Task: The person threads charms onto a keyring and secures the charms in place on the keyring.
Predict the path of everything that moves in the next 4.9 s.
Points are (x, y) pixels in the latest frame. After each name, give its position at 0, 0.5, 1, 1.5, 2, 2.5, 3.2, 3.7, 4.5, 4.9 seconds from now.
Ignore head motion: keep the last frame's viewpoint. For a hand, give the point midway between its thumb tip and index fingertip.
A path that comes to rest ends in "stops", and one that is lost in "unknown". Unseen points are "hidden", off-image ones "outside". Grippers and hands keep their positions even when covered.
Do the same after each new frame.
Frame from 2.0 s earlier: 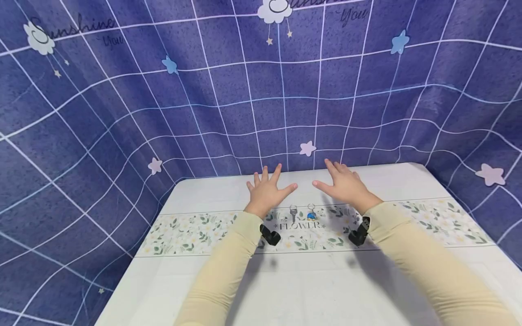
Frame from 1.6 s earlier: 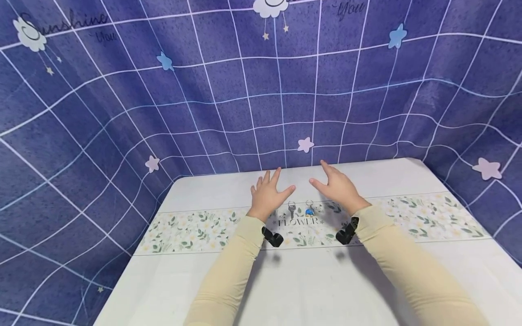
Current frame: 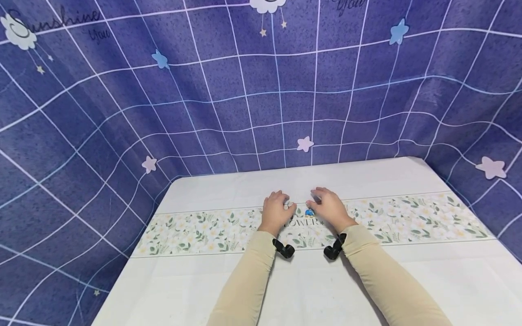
small silver key: (291, 212) (291, 209) (290, 209) (289, 208) (289, 202) (289, 198) (292, 192) (295, 188) (289, 186) (290, 187)
keyring with blue charm: (309, 211) (310, 210) (309, 211) (309, 210) (308, 207) (308, 200) (305, 188) (308, 183) (305, 185) (303, 185)
left hand: (286, 200) (286, 203) (285, 203) (283, 197) (285, 194) (283, 190) (286, 184) (287, 178) stops
right hand: (305, 196) (304, 200) (306, 202) (304, 198) (304, 195) (302, 190) (300, 179) (302, 172) (299, 172) (297, 173)

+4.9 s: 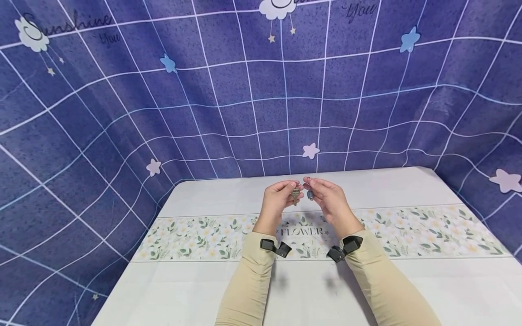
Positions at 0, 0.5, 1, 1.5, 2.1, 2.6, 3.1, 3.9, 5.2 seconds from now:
right hand: (303, 180) (302, 182) (299, 183) (298, 185) (297, 186) (295, 187) (295, 189) stops

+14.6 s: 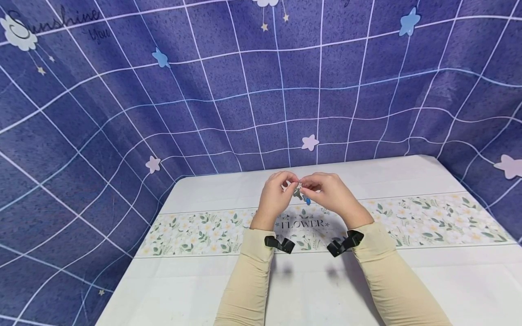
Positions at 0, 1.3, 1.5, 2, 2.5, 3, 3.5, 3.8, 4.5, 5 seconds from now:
left hand: (291, 181) (289, 182) (289, 182) (287, 182) (288, 181) (290, 182) (292, 182) (292, 184) (298, 190) (299, 193)

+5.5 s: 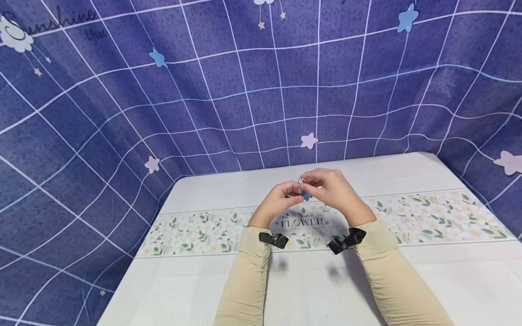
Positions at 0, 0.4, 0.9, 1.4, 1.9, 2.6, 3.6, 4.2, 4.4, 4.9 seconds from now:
small silver key: (300, 190) (302, 190) (299, 187) (294, 180) (292, 179) (292, 173) (291, 167) stops
keyring with blue charm: (306, 193) (309, 193) (309, 193) (310, 191) (310, 190) (305, 193) (296, 188) (293, 190) stops
left hand: (299, 196) (300, 198) (296, 195) (285, 184) (281, 178) (282, 168) (281, 161) stops
right hand: (296, 182) (297, 181) (297, 181) (300, 180) (299, 180) (296, 184) (294, 183) (290, 187) (291, 186) (286, 191)

